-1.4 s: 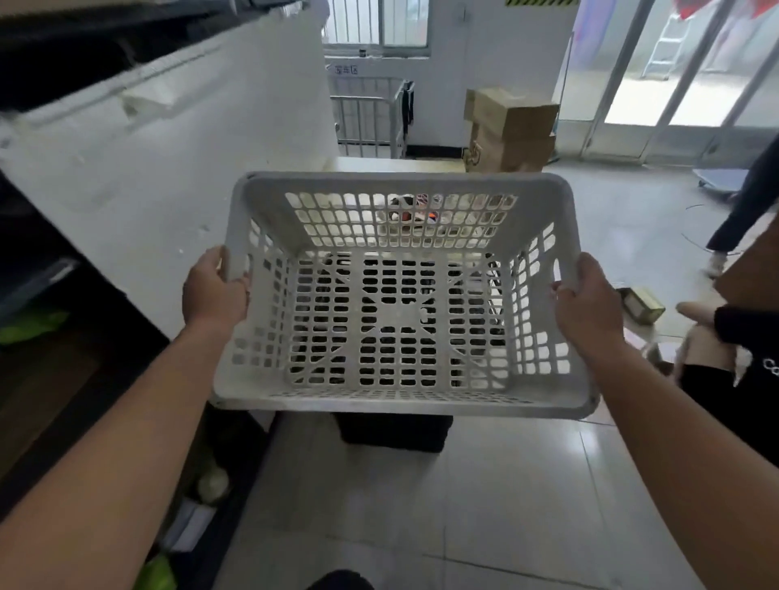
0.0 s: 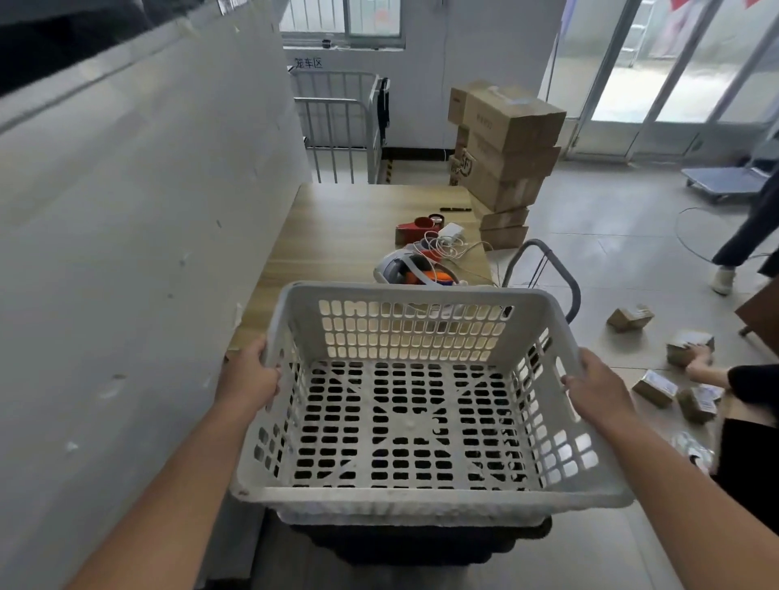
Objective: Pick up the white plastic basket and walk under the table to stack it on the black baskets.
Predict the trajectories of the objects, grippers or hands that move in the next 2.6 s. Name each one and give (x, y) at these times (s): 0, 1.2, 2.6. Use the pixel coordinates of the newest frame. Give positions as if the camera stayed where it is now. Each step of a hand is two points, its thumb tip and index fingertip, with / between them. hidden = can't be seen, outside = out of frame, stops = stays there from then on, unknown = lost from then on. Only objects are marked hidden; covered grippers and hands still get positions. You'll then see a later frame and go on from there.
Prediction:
white plastic basket: (414, 408) (435, 413) (444, 411)
left hand: (274, 368)/(277, 346) (284, 369)/(277, 333) (336, 376)/(308, 330)
right hand: (570, 378)/(563, 364) (586, 377)/(578, 360) (561, 379)/(591, 331)

